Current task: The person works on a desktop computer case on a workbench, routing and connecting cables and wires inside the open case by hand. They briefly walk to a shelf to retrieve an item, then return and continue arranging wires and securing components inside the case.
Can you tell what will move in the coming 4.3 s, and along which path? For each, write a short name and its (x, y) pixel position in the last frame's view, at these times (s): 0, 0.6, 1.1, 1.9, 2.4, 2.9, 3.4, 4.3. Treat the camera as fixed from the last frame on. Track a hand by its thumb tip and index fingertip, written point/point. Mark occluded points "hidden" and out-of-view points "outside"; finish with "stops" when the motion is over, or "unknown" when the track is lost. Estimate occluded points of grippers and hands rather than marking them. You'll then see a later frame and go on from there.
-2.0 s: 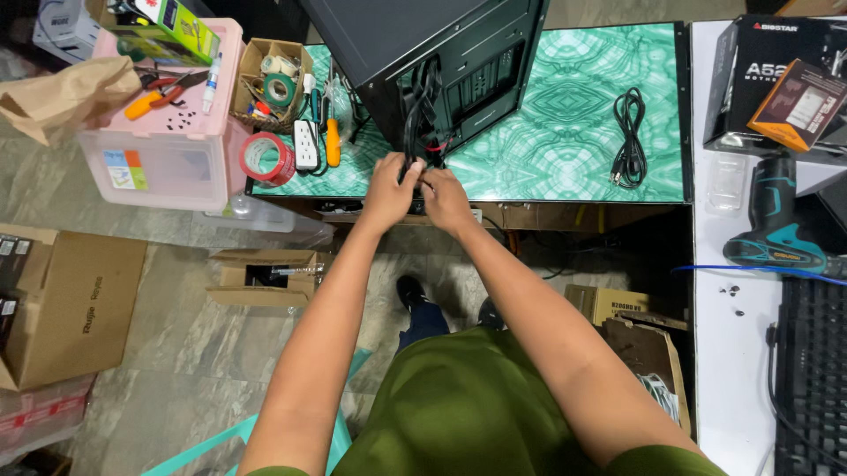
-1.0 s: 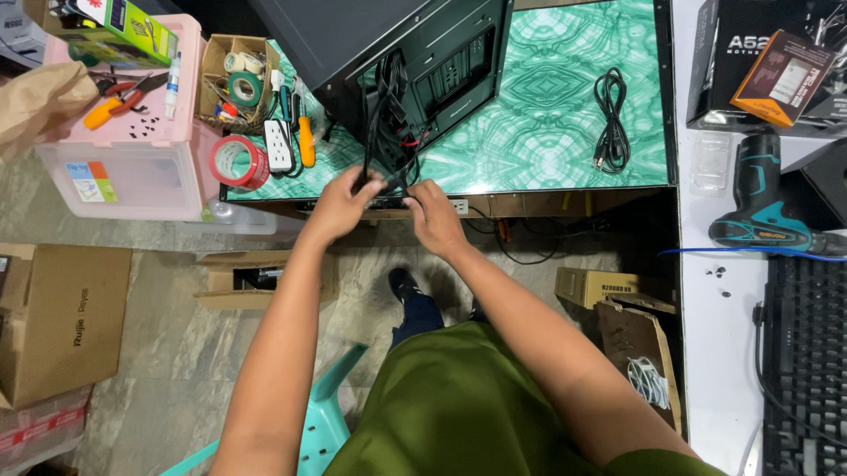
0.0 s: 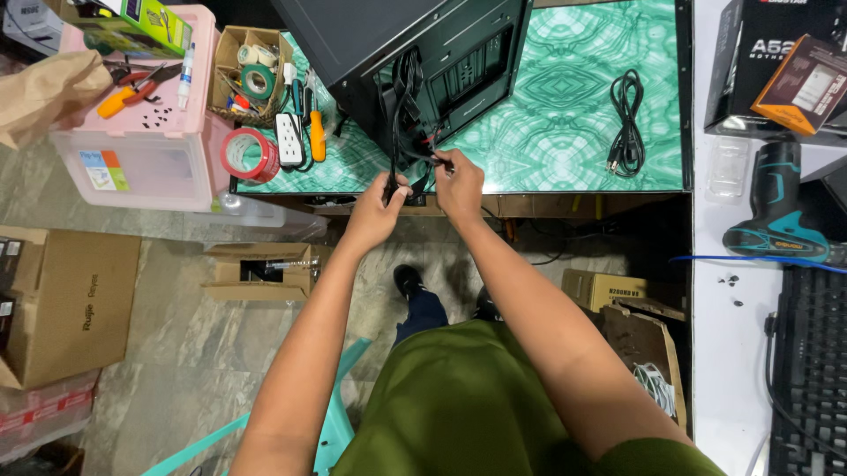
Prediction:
black computer cable bundle: (404, 139) (410, 121) (409, 116) (404, 130) stops
left hand: (404, 190)/(403, 184) (414, 173)/(398, 147) (423, 167)/(404, 144) (417, 165)/(420, 161) (405, 161)/(408, 161) (410, 173)/(415, 166) (406, 184)/(410, 153) (410, 151)/(405, 141)
right hand: (439, 158)/(438, 150) (423, 160)/(422, 147) (422, 164)/(423, 162) (417, 198)/(417, 196) (412, 206)/(412, 198) (426, 168)/(434, 168) (452, 150)/(448, 156) (431, 186)/(424, 164)

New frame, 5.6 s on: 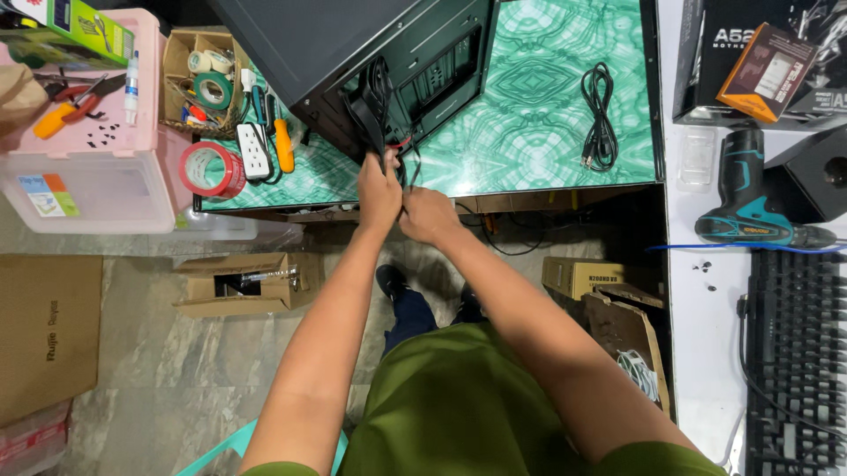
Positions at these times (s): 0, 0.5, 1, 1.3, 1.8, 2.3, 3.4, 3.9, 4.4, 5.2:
black computer cable bundle: (383, 130) (388, 118) (391, 120) (388, 115) (380, 108) (380, 120) (376, 119) (376, 115) (402, 117) (414, 110)
left hand: (390, 153)/(390, 155) (394, 159)/(391, 147) (408, 157)/(398, 148) (403, 160)/(402, 146) (398, 158)/(398, 148) (389, 152)/(391, 148) (387, 155)/(386, 148) (388, 157)/(388, 142) (418, 152)/(415, 139) (424, 151)/(423, 142)
right hand: (404, 213)/(408, 207) (413, 159)/(398, 149) (401, 145)/(400, 145) (392, 160)/(398, 141) (382, 151)/(396, 138) (396, 183)/(399, 172) (405, 177)/(408, 162) (399, 156)/(405, 144) (419, 143)/(420, 131) (426, 146)/(426, 125)

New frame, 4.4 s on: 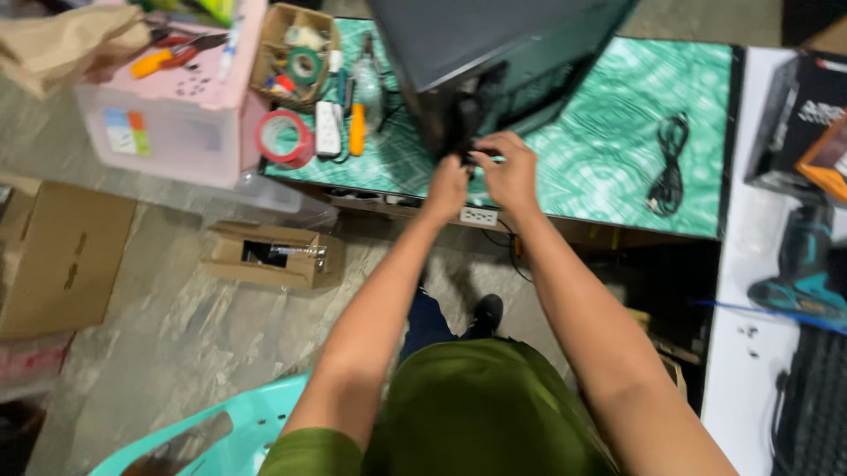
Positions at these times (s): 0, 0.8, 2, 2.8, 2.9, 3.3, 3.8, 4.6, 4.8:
black computer cable bundle: (463, 126) (476, 122) (454, 118) (479, 111) (479, 109) (474, 97) (475, 106) (526, 123) (547, 123)
left hand: (470, 162)/(469, 149) (475, 163)/(475, 154) (461, 163)/(460, 148) (487, 124)/(483, 120) (491, 136)/(481, 114) (466, 142)/(476, 128) (472, 134)/(470, 130) (504, 161)/(506, 128) (406, 205)/(405, 198)
right hand: (475, 154)/(479, 143) (481, 158)/(486, 139) (451, 155)/(460, 143) (484, 122)/(491, 117) (483, 120)/(492, 118) (466, 134)/(472, 123) (475, 134)/(477, 129) (539, 115)/(555, 97) (551, 112)/(577, 92)

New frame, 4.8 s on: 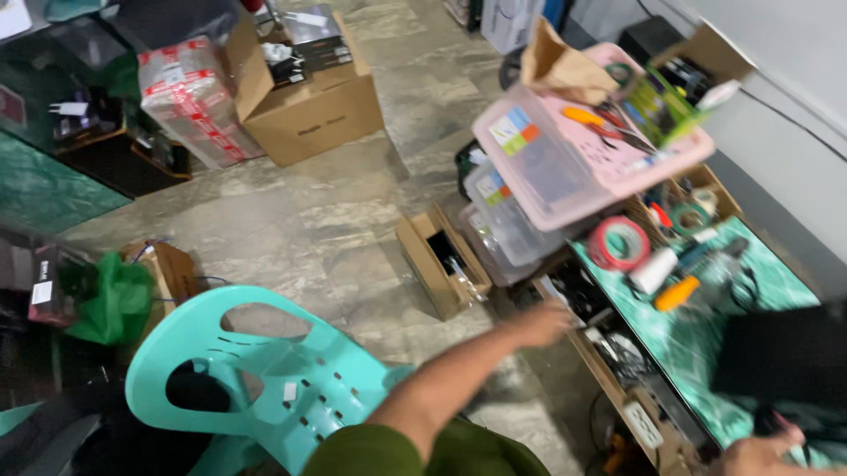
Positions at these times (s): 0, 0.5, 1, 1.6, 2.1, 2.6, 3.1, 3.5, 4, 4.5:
left hand: (570, 335)/(574, 330) (351, 251)/(352, 245) outside outside outside outside outside outside outside outside
right hand: (793, 422)/(837, 436) (500, 219)/(512, 187) (298, 41)/outside (342, 7)/outside outside outside outside outside outside outside

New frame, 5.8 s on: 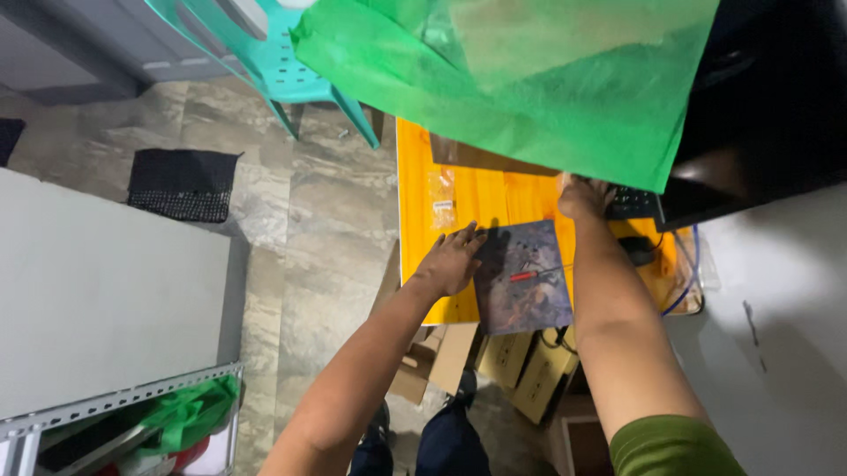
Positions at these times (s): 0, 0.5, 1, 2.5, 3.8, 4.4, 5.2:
clear plastic bag of zip ties: (569, 181) (581, 171) (574, 185) hidden (561, 296) outside outside
green fabric bag: (523, 73) (523, 73) (523, 73) (519, 85) (502, 52) hidden hidden
left hand: (475, 266)/(482, 234) (489, 247)/(494, 219) (491, 260)/(496, 231) (551, 193)/(549, 163) (524, 272)/(570, 219) outside outside
right hand: (567, 182)/(577, 168) (563, 179)/(565, 178) (569, 169)/(572, 159) (552, 207)/(583, 193) (572, 281)/(569, 272) outside outside

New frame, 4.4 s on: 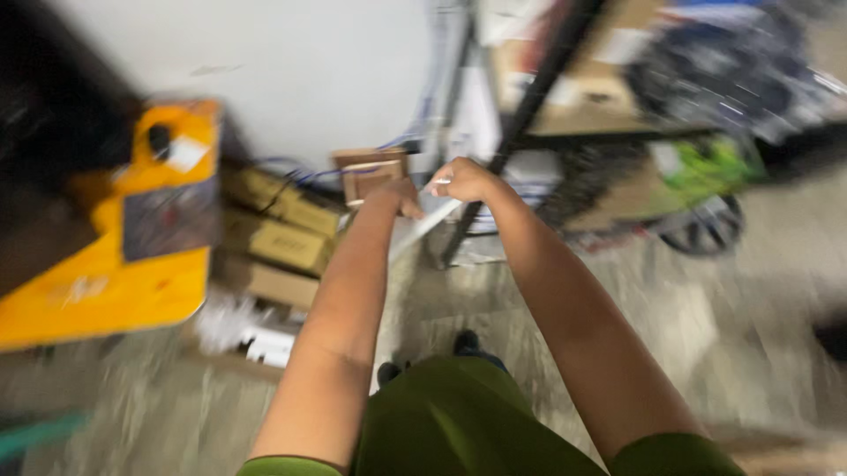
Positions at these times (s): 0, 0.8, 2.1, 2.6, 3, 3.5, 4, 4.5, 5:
clear plastic bag of zip ties: (423, 219) outside outside outside outside outside outside outside outside
left hand: (420, 221)/(410, 208) outside outside outside outside outside outside outside outside
right hand: (432, 195)/(431, 189) outside outside outside outside outside outside outside outside

